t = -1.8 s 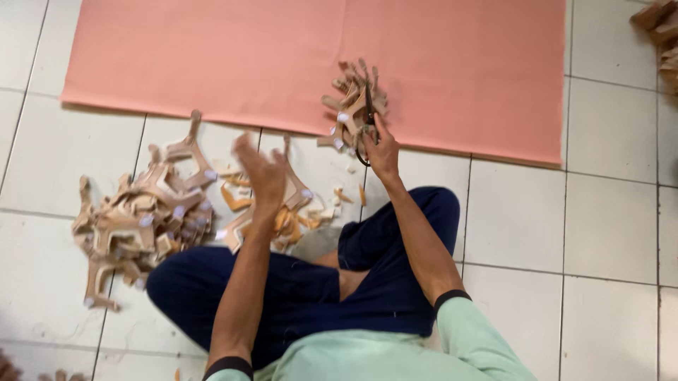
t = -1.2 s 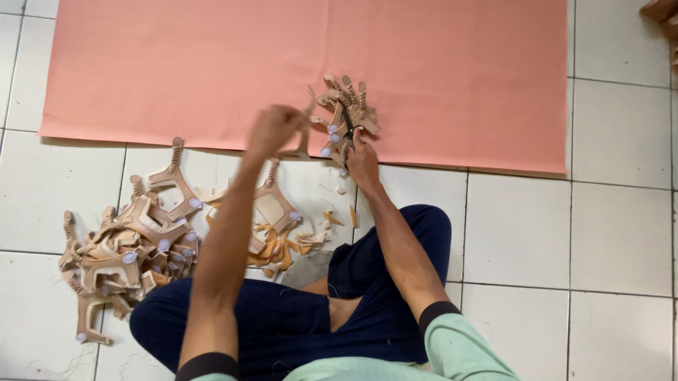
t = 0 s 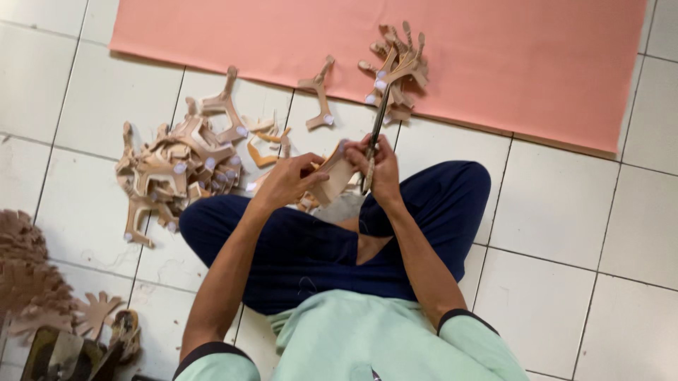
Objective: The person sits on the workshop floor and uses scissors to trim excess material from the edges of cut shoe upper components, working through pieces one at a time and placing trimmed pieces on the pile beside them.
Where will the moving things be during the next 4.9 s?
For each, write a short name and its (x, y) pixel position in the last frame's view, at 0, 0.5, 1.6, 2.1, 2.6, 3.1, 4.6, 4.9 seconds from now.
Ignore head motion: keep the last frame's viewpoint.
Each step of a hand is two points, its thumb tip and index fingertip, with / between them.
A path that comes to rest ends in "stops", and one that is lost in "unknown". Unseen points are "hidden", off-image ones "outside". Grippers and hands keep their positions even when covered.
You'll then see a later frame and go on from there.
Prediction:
large metal scissors: (374, 140) (370, 185) (387, 181) (387, 176) (365, 207) (388, 189) (361, 222) (355, 233)
tan shoe upper with yellow foam backing: (335, 175) (339, 200) (340, 208) (326, 169) (325, 179) (319, 167) (303, 157) (302, 159)
left hand: (325, 178)/(323, 167) (331, 180)/(323, 182) (328, 187)/(323, 175) (309, 182)/(308, 172) (310, 190)/(309, 178) (317, 192)/(307, 183) (303, 176)/(298, 173) (302, 182)/(296, 179)
right hand: (352, 152)/(362, 144) (351, 190)/(363, 180) (360, 200)/(366, 188) (370, 187)/(392, 165) (352, 229)/(374, 201) (369, 198)/(373, 197) (357, 231)/(349, 235) (373, 223)/(351, 256)

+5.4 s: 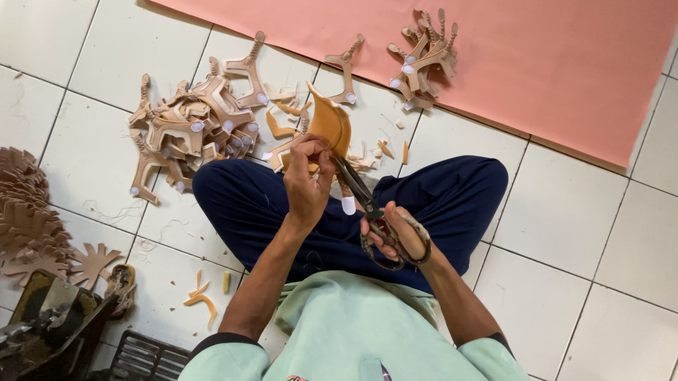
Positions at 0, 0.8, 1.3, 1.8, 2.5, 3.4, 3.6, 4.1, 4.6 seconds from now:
large metal scissors: (373, 210) (402, 152) (396, 168) (417, 152) (384, 181) (387, 183) (386, 183) (408, 141) (409, 157)
tan shoe upper with yellow foam backing: (331, 128) (360, 126) (354, 142) (366, 126) (334, 107) (333, 110) (338, 114) (356, 172) (365, 160)
left hand: (326, 152)/(320, 149) (354, 176)/(343, 150) (361, 173)/(354, 164) (344, 167)/(327, 148) (334, 149)/(327, 149) (333, 150)/(325, 150) (335, 156)/(327, 156) (358, 185)/(365, 179) (347, 167)/(348, 152)
right hand: (394, 203)/(367, 236) (367, 163)/(380, 158) (369, 169)/(381, 164) (379, 158)/(393, 154) (380, 196)/(398, 173) (378, 202)/(399, 178) (380, 201)/(398, 177) (372, 154)/(386, 137) (378, 161)/(394, 149)

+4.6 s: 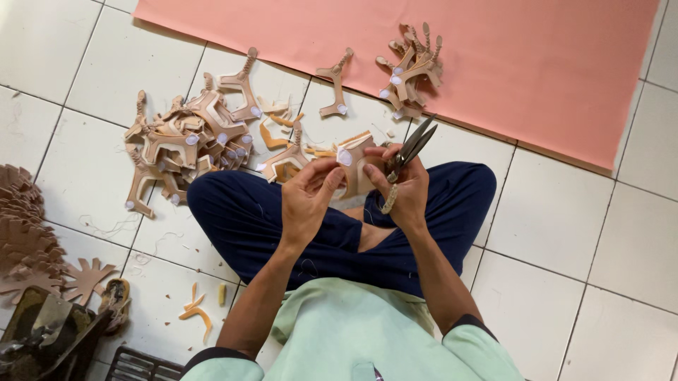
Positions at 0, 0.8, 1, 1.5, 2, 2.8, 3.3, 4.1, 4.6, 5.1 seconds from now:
large metal scissors: (397, 164) (371, 209) (375, 211) (383, 171) (387, 166) (355, 205) (353, 207) (363, 203) (367, 203) (358, 219)
tan shoe upper with yellow foam backing: (355, 167) (336, 199) (336, 203) (356, 164) (287, 127) (277, 144) (280, 148) (292, 141) (314, 132) (332, 144)
left hand: (338, 175)/(338, 160) (324, 164)/(322, 156) (325, 168)/(324, 161) (266, 144)/(247, 131) (314, 142)/(321, 134) (307, 157)/(308, 147) (306, 159)/(311, 151) (304, 164)/(318, 162) (310, 159)/(308, 151) (309, 173)/(315, 145)
right hand: (368, 168)/(382, 156) (378, 216)/(368, 225) (389, 209)/(369, 227) (359, 188)/(368, 179) (371, 173)/(370, 175) (356, 216)/(344, 219) (351, 218)/(343, 219) (367, 209)/(353, 214) (366, 207)/(362, 224) (359, 229)/(346, 225)

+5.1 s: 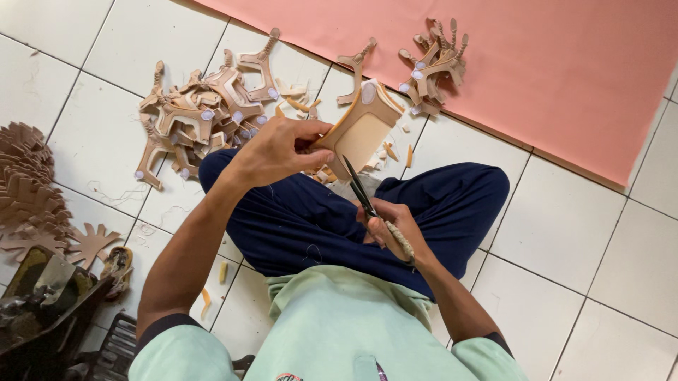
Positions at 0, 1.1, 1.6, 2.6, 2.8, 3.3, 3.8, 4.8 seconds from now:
large metal scissors: (370, 210) (369, 211) (372, 189) (373, 196) (374, 197) (371, 205) (379, 182) (376, 204)
tan shoe upper with yellow foam backing: (353, 131) (356, 127) (364, 126) (355, 149) (355, 149) (359, 156) (374, 161) (338, 161)
left hand: (328, 158)/(335, 131) (332, 152)/(342, 121) (351, 165)/(345, 126) (341, 136)/(342, 113) (338, 132)/(339, 116) (337, 141)/(331, 137) (359, 162)/(355, 161) (336, 152)/(324, 133)
right hand: (372, 219)/(356, 215) (368, 221)/(359, 222) (373, 201)/(361, 207) (373, 206)/(363, 217) (372, 203)/(376, 222) (366, 209)/(359, 206) (381, 193)/(367, 205) (374, 217)/(371, 221)

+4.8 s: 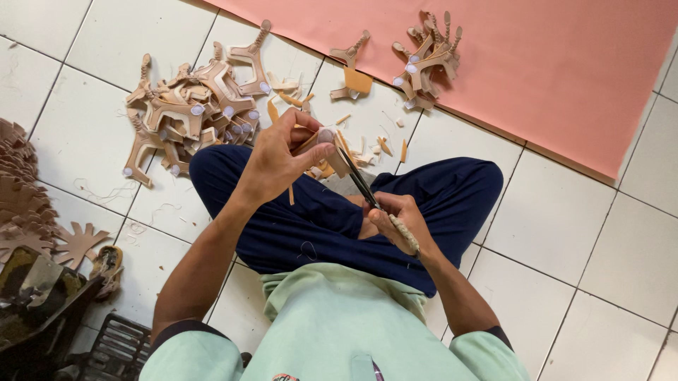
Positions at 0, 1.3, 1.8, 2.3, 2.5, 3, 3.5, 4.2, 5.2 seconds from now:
large metal scissors: (371, 200) (397, 172) (420, 141) (398, 133) (391, 122) (354, 50) (357, 48) (371, 111) (386, 176)
tan shoe upper with yellow foam backing: (332, 157) (352, 182) (371, 133) (348, 60) (348, 60) (346, 58) (350, 64) (349, 42) (349, 42)
tan shoe upper with cream edging: (251, 57) (251, 57) (251, 57) (251, 57) (251, 57) (251, 57) (251, 57) (254, 47) (330, 151)
yellow foam offcut: (358, 81) (358, 81) (358, 81) (358, 81) (358, 81) (349, 99) (339, 115) (331, 126) (331, 126)
left hand: (329, 147)/(317, 128) (352, 170)/(352, 162) (330, 181)/(335, 200) (327, 146)/(326, 153) (343, 111)/(336, 107) (355, 71)/(353, 55) (333, 105)/(333, 105) (288, 72)/(279, 73) (335, 134)/(326, 128)
right hand: (368, 213)/(366, 216) (364, 194)/(373, 180) (388, 146)/(402, 139) (377, 129)/(388, 130) (373, 114)/(387, 112) (353, 47)/(358, 40) (357, 43)/(360, 40) (355, 119)/(366, 113) (377, 189)/(366, 185)

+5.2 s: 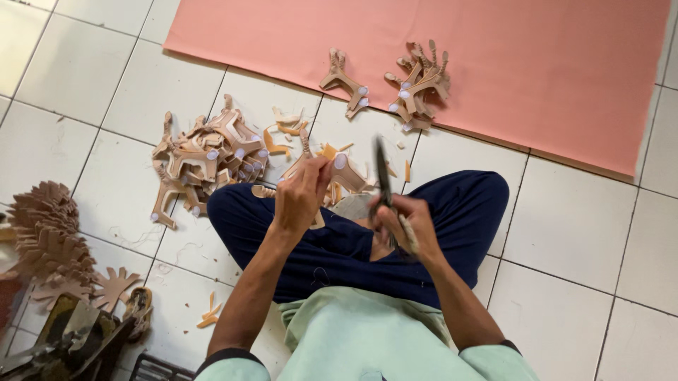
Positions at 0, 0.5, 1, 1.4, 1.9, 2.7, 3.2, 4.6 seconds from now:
large metal scissors: (386, 198) (373, 223) (432, 157) (417, 166) (382, 195) (391, 180) (396, 184) (371, 221)
tan shoe upper with cream edging: (328, 180) (332, 193) (371, 161) (344, 153) (334, 165) (342, 160) (350, 153) (312, 137)
left hand: (333, 165)/(324, 160) (333, 179)/(326, 173) (326, 172)/(324, 155) (335, 164)/(332, 156) (335, 170)/(329, 164) (355, 184)/(349, 169) (362, 184)/(353, 176) (335, 170)/(315, 175)
right hand: (378, 210)/(369, 208) (389, 216)/(366, 242) (400, 165)/(410, 153) (403, 172)/(415, 160) (366, 213)/(389, 191) (364, 187)/(371, 179) (372, 188)/(379, 179) (377, 225)/(366, 242)

